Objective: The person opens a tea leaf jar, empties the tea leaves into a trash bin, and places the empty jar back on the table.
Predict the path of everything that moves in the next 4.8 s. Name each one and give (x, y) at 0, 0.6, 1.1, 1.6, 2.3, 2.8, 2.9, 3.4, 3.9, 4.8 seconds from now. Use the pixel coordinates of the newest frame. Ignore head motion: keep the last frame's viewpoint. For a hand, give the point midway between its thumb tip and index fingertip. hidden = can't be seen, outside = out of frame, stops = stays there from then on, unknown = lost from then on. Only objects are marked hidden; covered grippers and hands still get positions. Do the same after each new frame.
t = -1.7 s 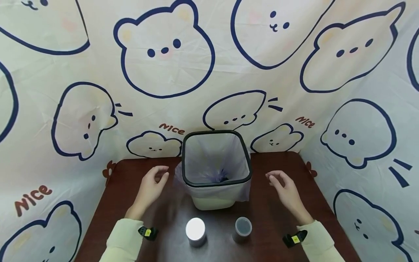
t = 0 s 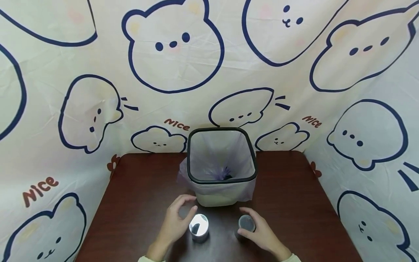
clear jar of tea leaves: (245, 230) (245, 229) (242, 228) (240, 224) (239, 219) (235, 218) stops
translucent plastic jar lid: (247, 223) (247, 223) (249, 222) (251, 217) (253, 213) (249, 212) (248, 213) (243, 213) stops
left hand: (192, 203) (202, 206) (205, 207) (213, 209) (222, 214) (228, 215) (228, 216) (230, 216) (229, 215) (230, 223)
right hand: (235, 219) (234, 223) (237, 220) (238, 215) (240, 211) (236, 211) (235, 211) (230, 212) (230, 211) (232, 207)

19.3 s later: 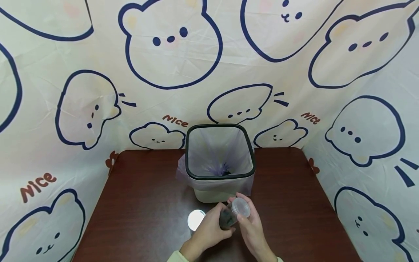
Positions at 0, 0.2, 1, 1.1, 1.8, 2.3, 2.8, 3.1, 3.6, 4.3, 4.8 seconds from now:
translucent plastic jar lid: (241, 207) (241, 208) (240, 208) (240, 208) (240, 208) (240, 208) (240, 208) (241, 208) (241, 208) (248, 203) (257, 198)
right hand: (232, 203) (232, 202) (232, 205) (233, 204) (231, 203) (231, 206) (231, 205) (232, 204) (233, 204) (240, 200) (251, 193)

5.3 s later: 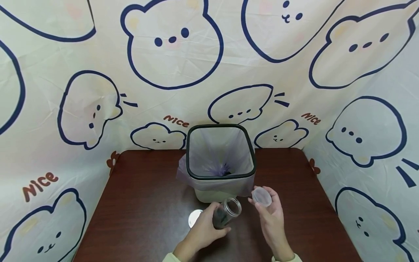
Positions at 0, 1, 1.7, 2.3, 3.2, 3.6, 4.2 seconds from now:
clear jar of tea leaves: (227, 213) (223, 212) (218, 211) (212, 207) (206, 205) stops
translucent plastic jar lid: (262, 196) (273, 195) (283, 199) (291, 204) (300, 217) (302, 221) (300, 221)
left hand: (223, 219) (223, 217) (219, 215) (212, 211) (207, 208) stops
right hand: (255, 196) (269, 189) (277, 199) (286, 203) (296, 214) (297, 216) (295, 217)

